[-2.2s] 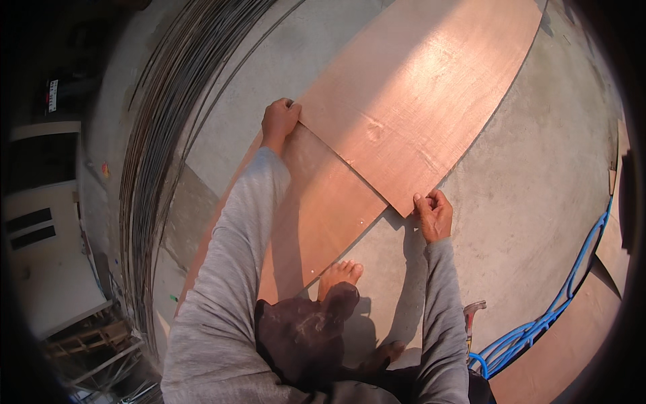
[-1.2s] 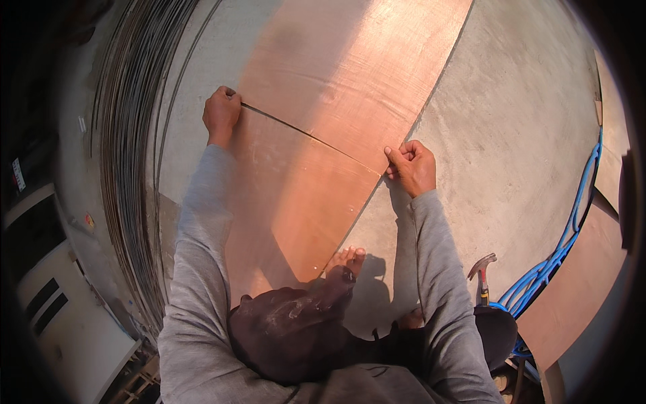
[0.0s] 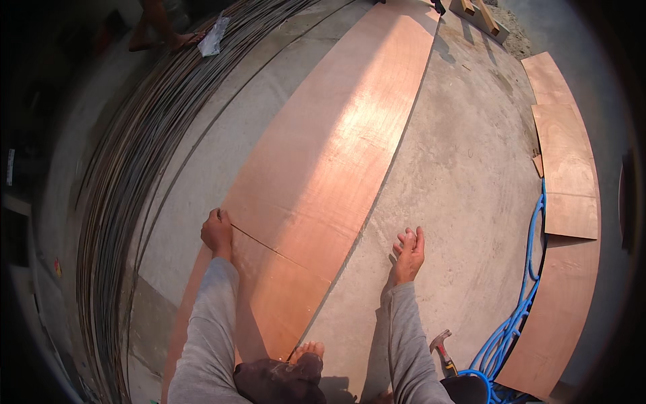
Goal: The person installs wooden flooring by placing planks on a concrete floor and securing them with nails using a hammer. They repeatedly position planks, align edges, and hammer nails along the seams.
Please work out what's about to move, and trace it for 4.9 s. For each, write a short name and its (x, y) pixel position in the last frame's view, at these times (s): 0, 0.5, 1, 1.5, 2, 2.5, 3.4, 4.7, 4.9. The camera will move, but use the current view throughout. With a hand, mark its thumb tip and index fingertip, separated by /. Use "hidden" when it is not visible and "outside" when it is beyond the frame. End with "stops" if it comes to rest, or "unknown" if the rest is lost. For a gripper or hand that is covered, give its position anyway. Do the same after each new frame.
long plywood plank: (343, 136) (323, 165) (311, 182) (308, 191) (307, 197) (306, 193) (308, 193) (317, 193) (317, 193)
left hand: (223, 212)/(218, 210) (215, 213)/(218, 211) (217, 212)/(215, 214) (217, 212)/(213, 212) (221, 208)/(214, 207) (222, 207)/(215, 207) (229, 198)/(220, 196) (333, 237)/(339, 232) (329, 235)/(339, 237)
right hand: (412, 232)/(418, 228) (371, 227)/(387, 219) (333, 246)/(357, 229) (332, 264)/(349, 244) (342, 256)/(346, 254) (340, 259)/(344, 260) (346, 245)/(354, 242) (339, 252)/(338, 245) (334, 248)/(331, 241)

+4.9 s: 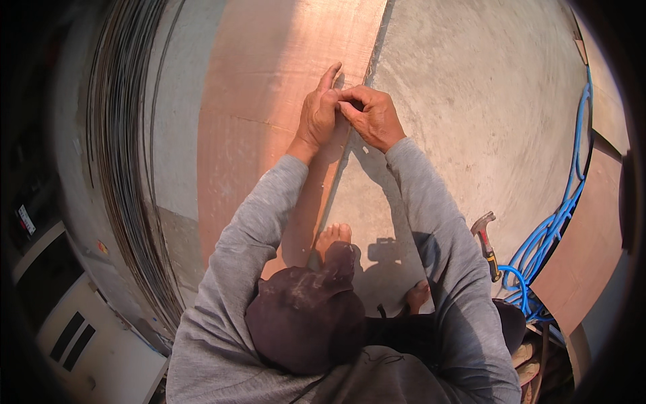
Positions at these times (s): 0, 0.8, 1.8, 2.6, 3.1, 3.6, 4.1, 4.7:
red claw hammer: (488, 245) (488, 245) (488, 245) (488, 202) (474, 207) (390, 130) (390, 128) (404, 94)
small nail: hidden (339, 97) (347, 100) (331, 115) (330, 121) (335, 116) stops
left hand: (328, 89)/(347, 91) (332, 84)/(349, 87) (338, 92)/(347, 92) (326, 116)/(331, 118) (323, 120)/(327, 121) (333, 121)/(332, 116) (337, 122)/(336, 118) (337, 124)/(336, 122)
right hand: (340, 105)/(334, 96) (342, 102)/(341, 98) (352, 101)/(351, 101) (481, 196)/(487, 188) (475, 229)/(475, 215) (406, 178)/(408, 132) (406, 169)/(404, 124) (418, 152)/(418, 102)

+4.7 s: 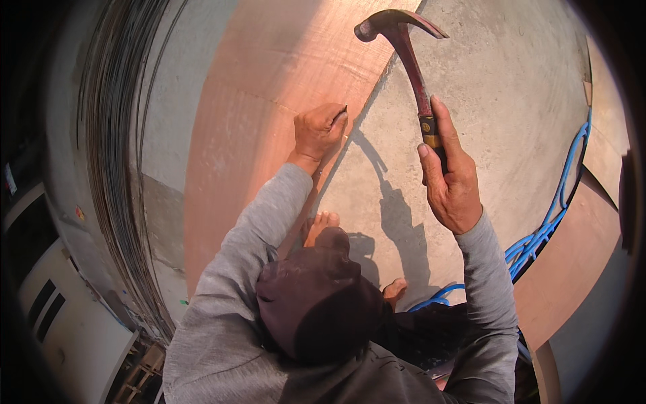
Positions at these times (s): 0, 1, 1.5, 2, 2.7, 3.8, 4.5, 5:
red claw hammer: (422, 99) (414, 87) (378, 131) (385, 125) (364, 148) (377, 184) (366, 192) (377, 185)
small nail: hidden hidden hidden hidden hidden (324, 141) (337, 124) (341, 127)
left hand: (343, 114)/(342, 112) (317, 113)/(321, 102) (306, 108)/(305, 98) (301, 105)/(300, 95) (294, 103)/(292, 91) (324, 142)/(330, 137) (338, 124)/(339, 121) (339, 126)/(341, 122)
right hand: (423, 154)/(432, 108) (421, 152)/(433, 105) (411, 169)/(418, 120) (406, 175)/(410, 130) (403, 178)/(391, 147) (378, 196)/(383, 185) (393, 195)/(395, 158) (404, 186)/(410, 144)

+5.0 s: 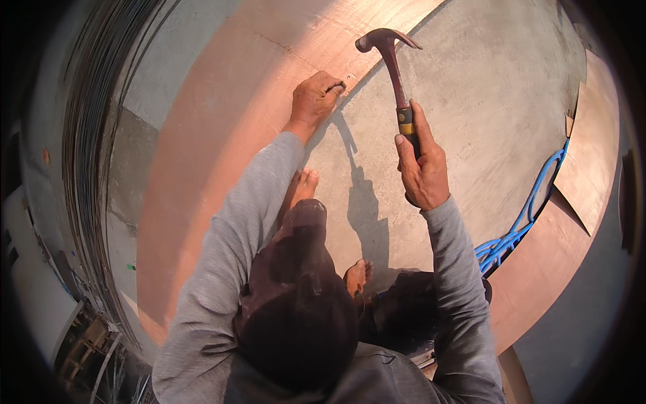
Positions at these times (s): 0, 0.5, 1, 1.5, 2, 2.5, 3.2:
red claw hammer: (400, 96) (388, 109) (392, 106) (432, 100) (368, 112) (370, 117) (393, 106)
left hand: (340, 88)/(342, 85) (321, 115)/(320, 104) (321, 118)/(318, 113) (321, 120)/(318, 118) (319, 122)/(317, 122) (314, 126)/(313, 124) (377, 122)/(374, 122)
right hand: (399, 142)/(411, 105) (396, 143)/(406, 106) (393, 145)/(404, 111) (400, 137)/(424, 102) (376, 154)/(379, 113) (387, 154)/(389, 120) (372, 140)/(382, 127)

